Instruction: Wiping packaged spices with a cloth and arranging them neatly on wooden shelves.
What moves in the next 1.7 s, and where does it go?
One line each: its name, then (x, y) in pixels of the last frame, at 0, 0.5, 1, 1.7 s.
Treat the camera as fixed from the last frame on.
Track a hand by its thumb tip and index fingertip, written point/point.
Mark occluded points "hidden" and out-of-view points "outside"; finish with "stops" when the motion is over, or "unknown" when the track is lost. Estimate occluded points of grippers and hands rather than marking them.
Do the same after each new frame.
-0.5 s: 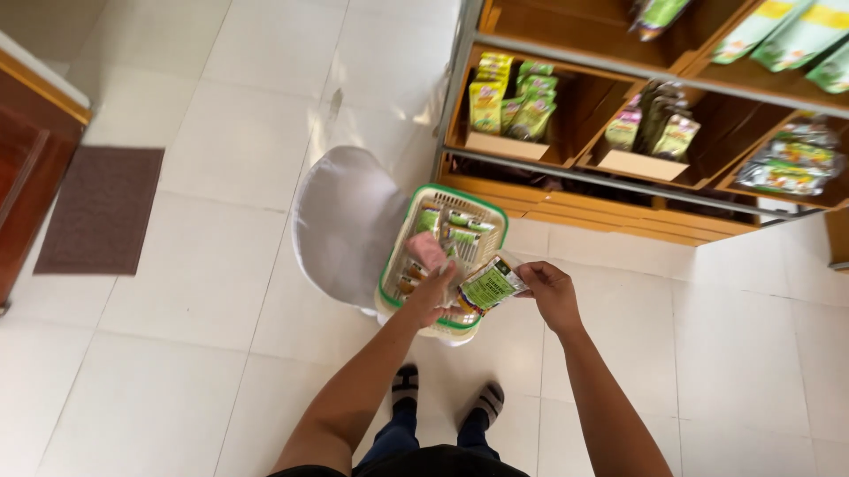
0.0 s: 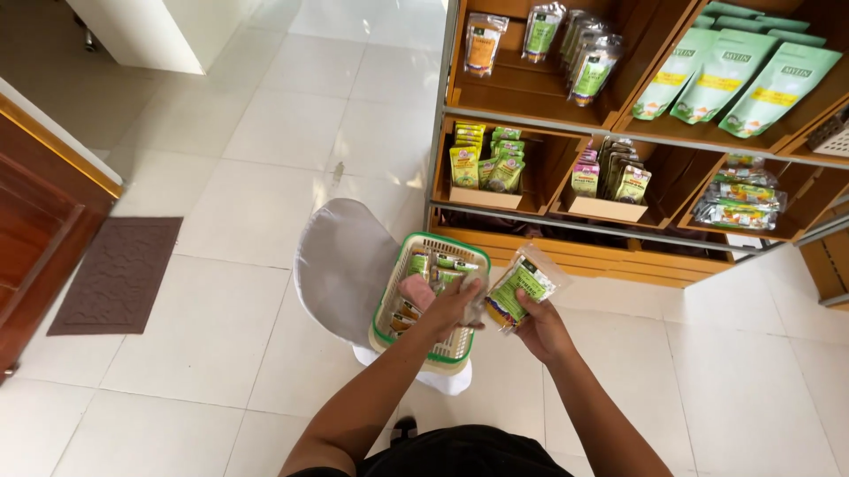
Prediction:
green-label spice packet: (521, 289) (558, 295) (566, 310) (579, 324)
grey-white wiping cloth: (472, 301) (563, 281) (609, 310) (611, 318)
left hand: (478, 277)/(473, 276) (541, 293)/(562, 270) (584, 302)/(617, 299) (592, 312)/(619, 314)
right hand: (520, 290)/(512, 286) (551, 311)/(546, 294) (555, 330)/(552, 311) (569, 345)/(564, 324)

